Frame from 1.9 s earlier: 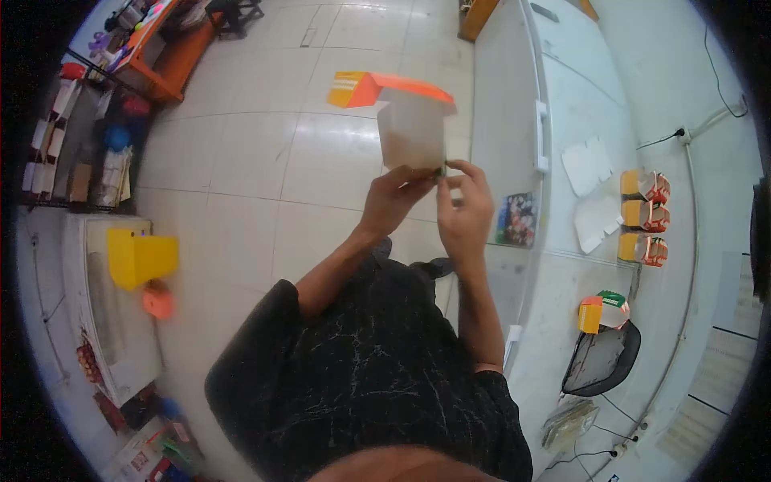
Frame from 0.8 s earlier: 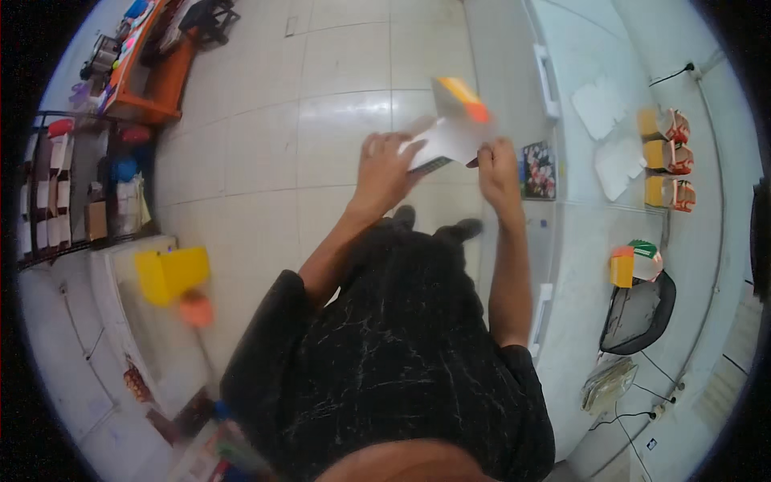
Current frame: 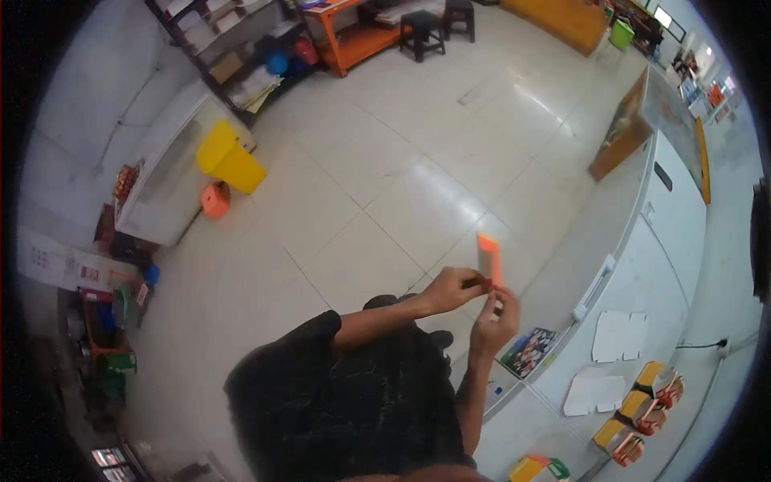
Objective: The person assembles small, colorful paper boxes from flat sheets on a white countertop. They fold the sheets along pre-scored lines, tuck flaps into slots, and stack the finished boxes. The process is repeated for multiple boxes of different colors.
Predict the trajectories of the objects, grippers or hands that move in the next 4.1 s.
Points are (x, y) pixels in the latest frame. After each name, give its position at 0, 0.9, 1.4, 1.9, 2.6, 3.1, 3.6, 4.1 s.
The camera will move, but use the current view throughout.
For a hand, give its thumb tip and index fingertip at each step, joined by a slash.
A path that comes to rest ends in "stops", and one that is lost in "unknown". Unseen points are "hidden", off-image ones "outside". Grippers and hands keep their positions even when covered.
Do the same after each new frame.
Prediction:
colorful paper box: (484, 275) (497, 304) (513, 297) (508, 256) (435, 213) (420, 201) (479, 250) (495, 324)
left hand: (486, 289)/(486, 284) (500, 311)/(505, 306) (514, 300)/(518, 296) (514, 263)/(516, 261) (446, 214)/(450, 218) (428, 202)/(435, 204) (466, 280)/(475, 280) (474, 347)/(479, 347)
right hand: (495, 293)/(495, 291) (517, 314)/(520, 310) (537, 303)/(538, 300) (525, 266)/(529, 265) (452, 215)/(454, 214) (429, 222)/(432, 202) (510, 271)/(522, 273) (513, 361)/(511, 356)

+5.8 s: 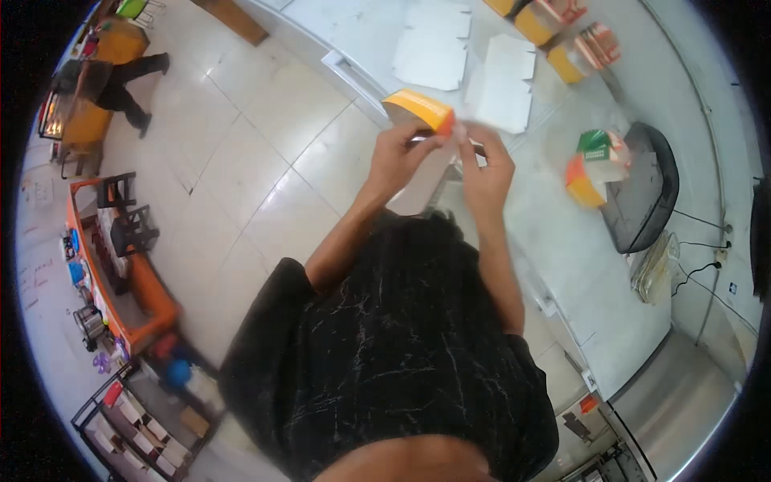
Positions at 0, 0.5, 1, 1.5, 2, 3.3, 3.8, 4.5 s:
colorful paper box: (424, 151) (402, 137) (410, 151) (469, 155) (526, 213) (542, 250) (579, 212) (597, 157)
left hand: (439, 142)/(438, 131) (414, 131)/(416, 122) (423, 141)/(428, 131) (475, 160)/(480, 150) (510, 243)/(510, 245) (564, 202)/(558, 200) (588, 164)/(588, 164) (579, 136)/(576, 141)
right hand: (464, 135)/(462, 129) (432, 125)/(433, 116) (439, 142)/(443, 134) (485, 165)/(485, 158) (567, 178)/(542, 153) (574, 224)/(565, 218) (604, 209)/(600, 201) (619, 158)/(614, 157)

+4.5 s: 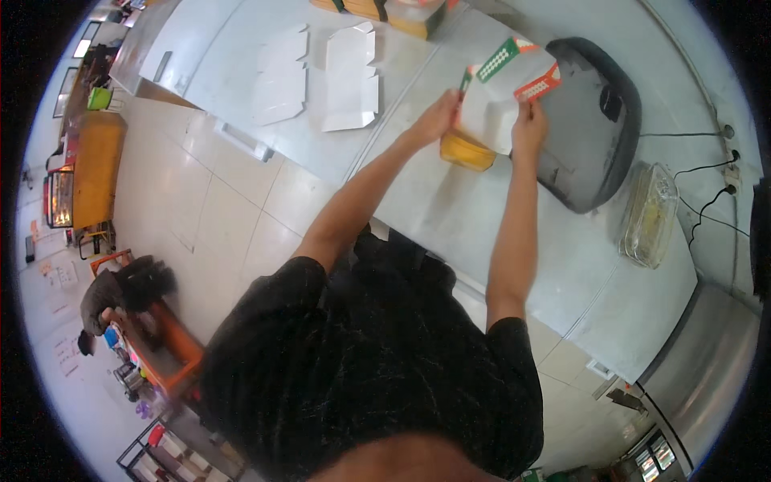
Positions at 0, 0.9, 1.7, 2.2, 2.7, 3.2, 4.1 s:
colorful paper box: (496, 106) (491, 103) (482, 127) (487, 134) (487, 114) (479, 116) (479, 116)
colorful paper box: (351, 77) (351, 77) (351, 77) (351, 77) (349, 69) (356, 102) (341, 134)
stack of nested paper boxes: (475, 142) (483, 126) (483, 121) (489, 130) (484, 122) (475, 126) (475, 126)
left hand: (455, 92)/(466, 99) (464, 93)/(458, 88) (449, 140)/(443, 130) (406, 127)/(399, 101) (355, 115)/(357, 106) (345, 139)/(353, 135) (350, 182)/(348, 179)
right hand: (522, 95)/(522, 97) (509, 96)/(516, 102) (480, 142)/(489, 133) (493, 148)/(510, 134) (511, 123)/(543, 121) (425, 150)/(411, 154) (377, 173)/(379, 172)

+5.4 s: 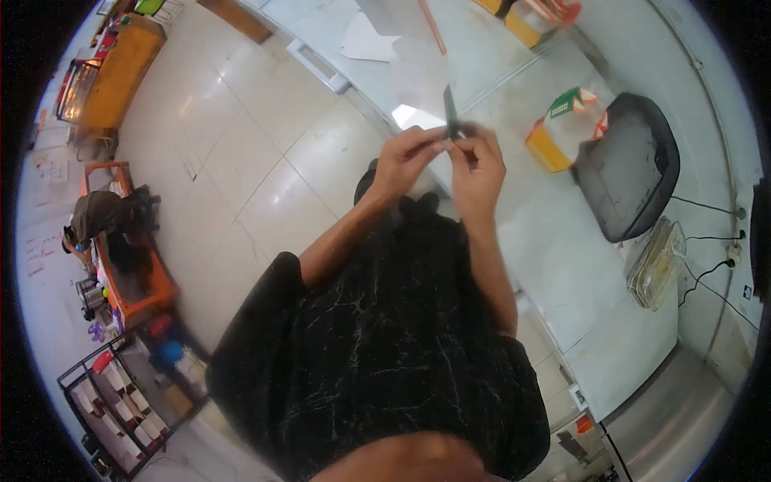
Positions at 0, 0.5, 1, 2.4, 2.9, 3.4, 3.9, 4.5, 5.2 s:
colorful paper box: (422, 78) (413, 83) (403, 136) (384, 142) (382, 130) (371, 113) (400, 131) (377, 150) (378, 144)
left hand: (437, 148)/(442, 135) (436, 135)/(438, 126) (414, 116)/(429, 128) (424, 140)/(419, 125) (424, 131)/(421, 118) (430, 141)/(430, 130) (388, 106)/(396, 94) (404, 126)/(408, 113) (410, 129)/(411, 108)
right hand: (449, 146)/(454, 145) (440, 144)/(447, 136) (451, 141)/(452, 126) (442, 133)/(443, 128) (437, 138)/(436, 126) (404, 139)/(404, 109) (443, 122)/(437, 106) (429, 120)/(431, 115) (424, 121)/(422, 109)

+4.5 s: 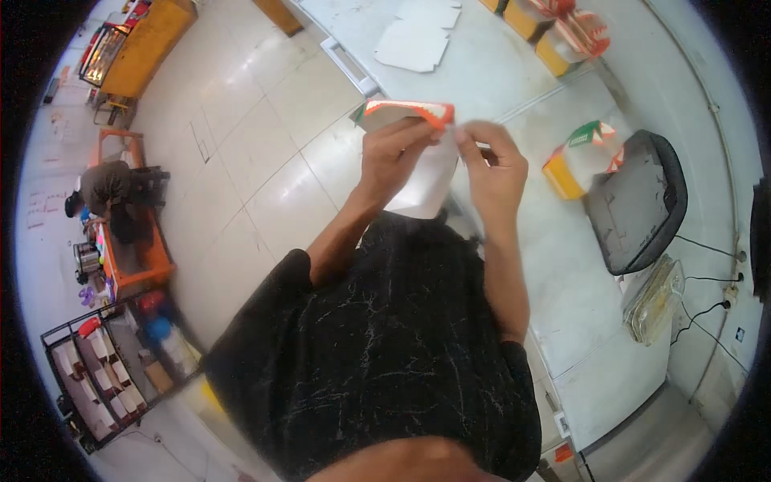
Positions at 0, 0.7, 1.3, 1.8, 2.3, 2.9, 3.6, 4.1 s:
colorful paper box: (417, 154) (420, 148) (406, 105) (445, 111) (450, 86) (445, 85) (427, 88) (451, 105)
left hand: (432, 136)/(438, 125) (437, 140)/(441, 121) (442, 139)/(450, 130) (442, 178)/(455, 160) (454, 144)/(455, 136) (457, 149)/(462, 139) (452, 152)/(457, 139) (444, 144)/(446, 143)
right hand: (459, 134)/(461, 129) (453, 134)/(454, 123) (489, 150)/(485, 127) (506, 133)/(499, 130) (482, 144)/(477, 147) (481, 147)/(478, 142) (473, 147)/(474, 140) (476, 142)/(482, 131)

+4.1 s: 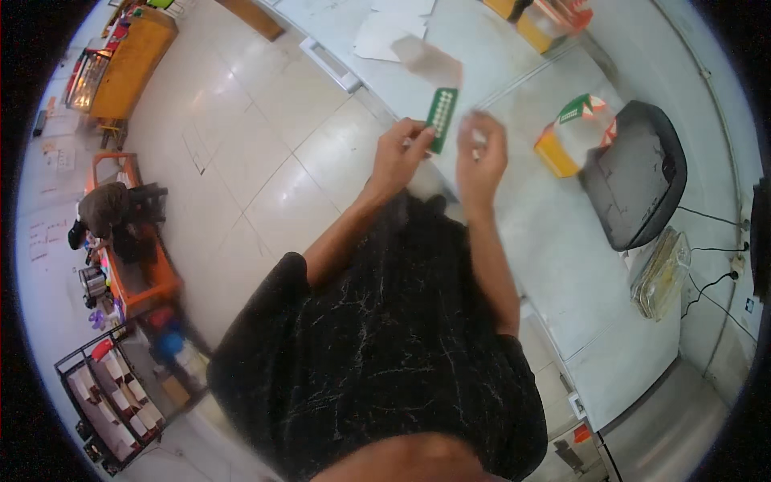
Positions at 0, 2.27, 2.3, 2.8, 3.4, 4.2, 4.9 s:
colorful paper box: (434, 92) (478, 137) (479, 136) (463, 116) (439, 92) (393, 77) (388, 78)
left hand: (431, 132)/(432, 131) (479, 140)/(484, 139) (479, 139)/(484, 139) (467, 122)/(473, 122) (453, 98)/(460, 100) (409, 78)/(419, 77) (401, 76)/(411, 71)
right hand: (461, 127)/(467, 115) (494, 150)/(498, 152) (495, 150)/(499, 152) (476, 126)/(484, 129) (471, 100)/(471, 100) (418, 69)/(420, 73) (407, 75)/(410, 65)

